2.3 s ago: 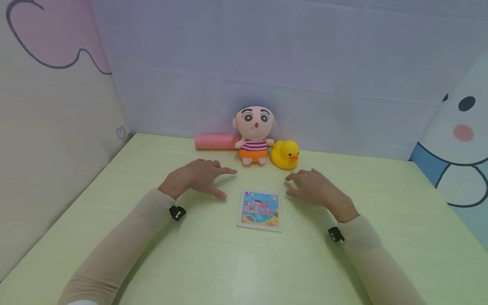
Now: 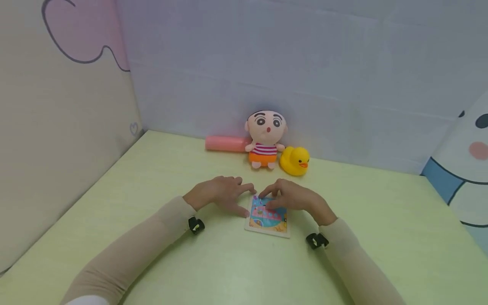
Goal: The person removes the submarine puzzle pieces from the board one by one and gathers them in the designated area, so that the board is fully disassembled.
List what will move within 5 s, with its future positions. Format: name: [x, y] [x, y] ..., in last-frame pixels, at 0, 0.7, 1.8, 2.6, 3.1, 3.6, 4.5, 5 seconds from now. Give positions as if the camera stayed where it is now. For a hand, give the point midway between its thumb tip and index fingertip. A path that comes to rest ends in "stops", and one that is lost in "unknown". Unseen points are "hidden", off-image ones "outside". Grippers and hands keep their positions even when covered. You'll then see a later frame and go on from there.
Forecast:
blue and purple corner puzzle piece: [258, 202] [258, 202] [258, 202] [258, 202] [258, 202] [259, 201] [264, 201] [281, 199]
right hand: [261, 203] [262, 202] [262, 203] [261, 202] [261, 202] [261, 201] [266, 196] [282, 194]

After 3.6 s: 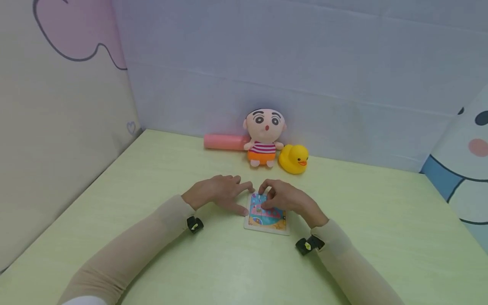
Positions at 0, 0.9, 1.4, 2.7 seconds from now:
blue and purple corner puzzle piece: [258, 200] [262, 200] [280, 198] [306, 199]
right hand: [259, 200] [265, 195] [280, 193] [307, 195]

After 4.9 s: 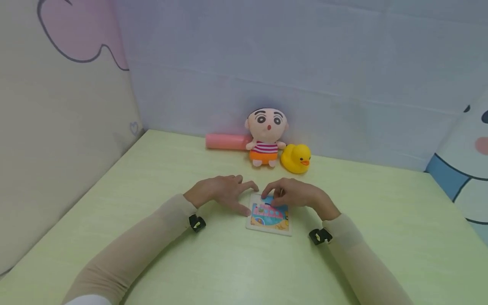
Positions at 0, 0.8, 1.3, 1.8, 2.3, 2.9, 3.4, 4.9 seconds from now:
blue edge puzzle piece: [269, 201] [270, 200] [270, 199] [270, 200] [272, 198] [299, 194] [323, 199] [329, 204]
right hand: [266, 202] [266, 203] [267, 201] [268, 198] [270, 195] [294, 189] [318, 196] [292, 196]

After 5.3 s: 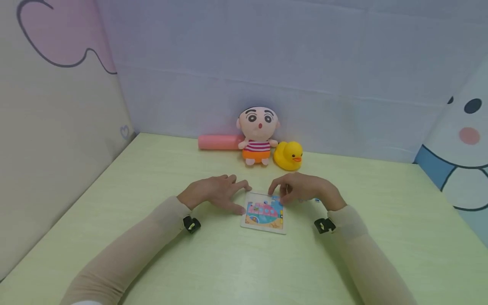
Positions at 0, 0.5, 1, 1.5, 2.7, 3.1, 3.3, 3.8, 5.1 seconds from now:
light blue corner puzzle piece: [277, 202] [277, 202] [276, 202] [276, 201] [291, 195] [317, 194] [329, 196] [342, 202] [339, 202]
right hand: [274, 200] [274, 202] [274, 202] [274, 202] [289, 190] [311, 188] [323, 190] [333, 196] [285, 188]

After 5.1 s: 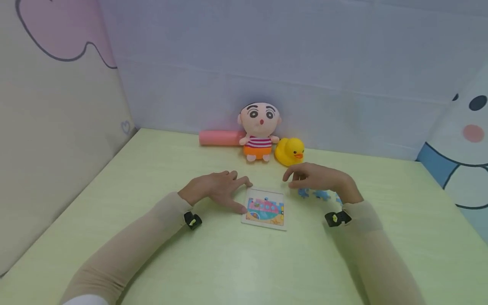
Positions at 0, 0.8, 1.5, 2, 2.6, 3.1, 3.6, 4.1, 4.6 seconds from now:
pink and blue edge puzzle piece: [254, 205] [254, 205] [255, 205] [255, 204] [260, 202] [289, 202] [304, 203] [304, 208] [304, 211]
right hand: [286, 185] [258, 207] [257, 207] [256, 203] [262, 197] [290, 201] [304, 206] [301, 204] [284, 200]

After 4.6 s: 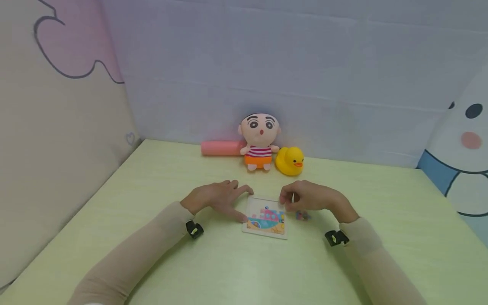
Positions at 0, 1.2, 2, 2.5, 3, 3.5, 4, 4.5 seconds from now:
right hand: [284, 207] [268, 216] [268, 216] [268, 215] [268, 215] [270, 216] stops

